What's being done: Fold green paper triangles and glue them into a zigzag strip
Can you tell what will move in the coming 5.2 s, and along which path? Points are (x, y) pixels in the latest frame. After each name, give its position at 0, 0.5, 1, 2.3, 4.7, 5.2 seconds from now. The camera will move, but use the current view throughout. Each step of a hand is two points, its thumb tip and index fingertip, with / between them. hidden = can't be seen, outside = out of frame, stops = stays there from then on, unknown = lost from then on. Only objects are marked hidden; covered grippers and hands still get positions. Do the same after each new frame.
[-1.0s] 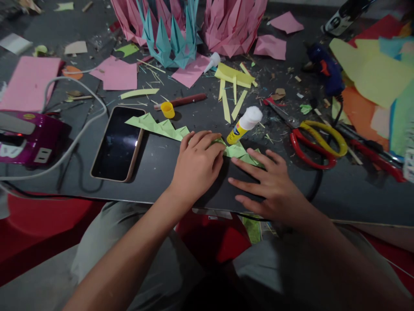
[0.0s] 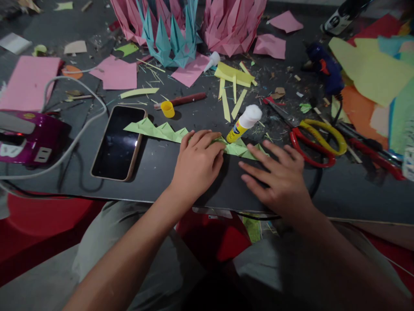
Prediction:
green zigzag paper strip: (181, 136) (181, 137) (180, 137) (181, 136) (201, 142) (201, 142)
right hand: (242, 176)/(238, 169) (243, 180)/(239, 175) (245, 174)/(242, 168) (231, 211)/(224, 187) (221, 232)/(217, 242) (217, 231)/(228, 233)

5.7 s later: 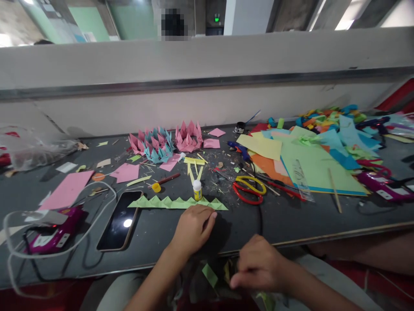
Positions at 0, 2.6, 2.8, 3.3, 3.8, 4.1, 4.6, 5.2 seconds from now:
green zigzag paper strip: (178, 204) (178, 204) (175, 205) (190, 214) (157, 154) (127, 188) stops
large light green paper sheet: (317, 167) (369, 94) (346, 106) (290, 182) (231, 280) (225, 266) (242, 269) (254, 253)
left hand: (214, 215)/(218, 217) (226, 228)/(229, 217) (209, 214)/(212, 206) (187, 220)/(189, 218) (133, 169)/(136, 165) (164, 199)/(162, 192) (193, 242)/(185, 220) (202, 204)/(193, 191)
right hand: (232, 281)/(235, 279) (357, 127)/(362, 129) (348, 139)/(348, 140) (332, 272)/(328, 263) (296, 302)/(277, 296) (289, 283)/(270, 281) (289, 284)/(281, 261) (302, 264)/(291, 257)

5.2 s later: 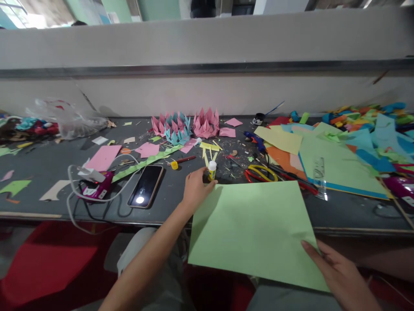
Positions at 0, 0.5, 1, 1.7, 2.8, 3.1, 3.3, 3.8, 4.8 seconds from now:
large light green paper sheet: (256, 232) (248, 218) (240, 211) (226, 200) (224, 216) (224, 216) (224, 217) (246, 188) (247, 191)
yellow and white glue stick: (212, 171) (189, 153) stops
left hand: (213, 182)/(206, 171) (193, 159)/(189, 158) (203, 175)/(194, 172) (211, 174)/(217, 177) (219, 201)/(229, 191) (220, 201)/(229, 190) (221, 202)/(229, 191) (210, 186)/(210, 191) (212, 189)/(209, 193)
right hand: (301, 241)/(291, 237) (289, 222)/(287, 223) unknown

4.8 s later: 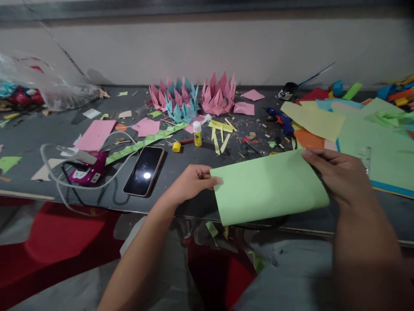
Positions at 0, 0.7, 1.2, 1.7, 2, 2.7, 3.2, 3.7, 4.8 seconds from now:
large light green paper sheet: (268, 187) (257, 188) (221, 179) (223, 178) (223, 179) (223, 178) (224, 180) (220, 179) (215, 193)
left hand: (223, 182)/(217, 185) (213, 178)/(207, 183) (185, 167)/(194, 161) (202, 173)/(208, 173) (215, 202)/(211, 173) (213, 207)/(212, 172) (214, 208)/(212, 171) (194, 208)/(203, 170) (222, 248)/(221, 240)
right hand: (299, 154)/(302, 154) (286, 158)/(285, 158) (244, 156)/(244, 160) (243, 157)/(244, 161) (245, 154)/(244, 154) (252, 210)/(244, 199) (267, 202)/(263, 193) (248, 210)/(242, 201) (237, 224)/(225, 221)

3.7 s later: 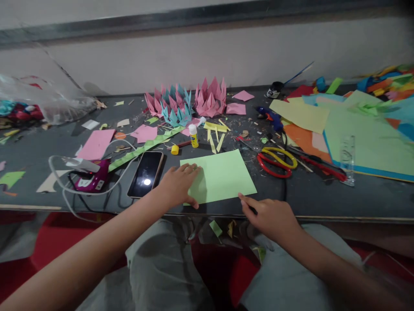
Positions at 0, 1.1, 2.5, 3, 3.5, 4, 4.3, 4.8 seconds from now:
large light green paper sheet: (219, 177) (215, 189) (222, 213) (220, 214) (220, 214) (221, 214) (221, 215) (230, 216)
left hand: (197, 206)/(202, 170) (224, 237)/(223, 231) (211, 177)/(216, 175) (222, 179)/(224, 176) (222, 176)/(225, 177) (223, 175)/(225, 177) (223, 175)/(225, 177) (230, 190)/(230, 183)
right hand: (247, 203)/(241, 195) (237, 216)/(226, 215) (239, 188)/(227, 183) (240, 189)/(227, 182) (240, 187)/(228, 182) (240, 188)/(228, 183) (241, 188)/(228, 183) (239, 191)/(236, 192)

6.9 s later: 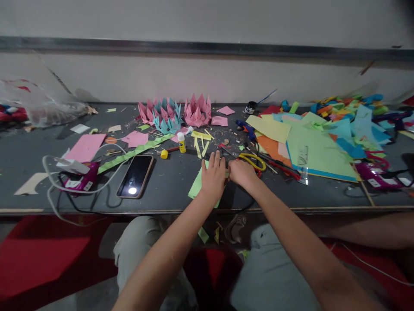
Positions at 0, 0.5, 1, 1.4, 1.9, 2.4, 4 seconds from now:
large light green paper sheet: (199, 184) (213, 181) (209, 182) (212, 171) (212, 173) (213, 175) (208, 200)
left hand: (224, 176)/(224, 158) (217, 202)/(214, 183) (218, 214)/(222, 202) (202, 178)/(209, 175) (217, 172)/(217, 174) (189, 165)/(189, 161) (219, 192)/(211, 170)
right hand: (231, 170)/(230, 168) (229, 170)/(230, 171) (229, 170)/(228, 172) (221, 180)/(219, 181) (224, 172)/(219, 174) (231, 167)/(224, 171) unknown

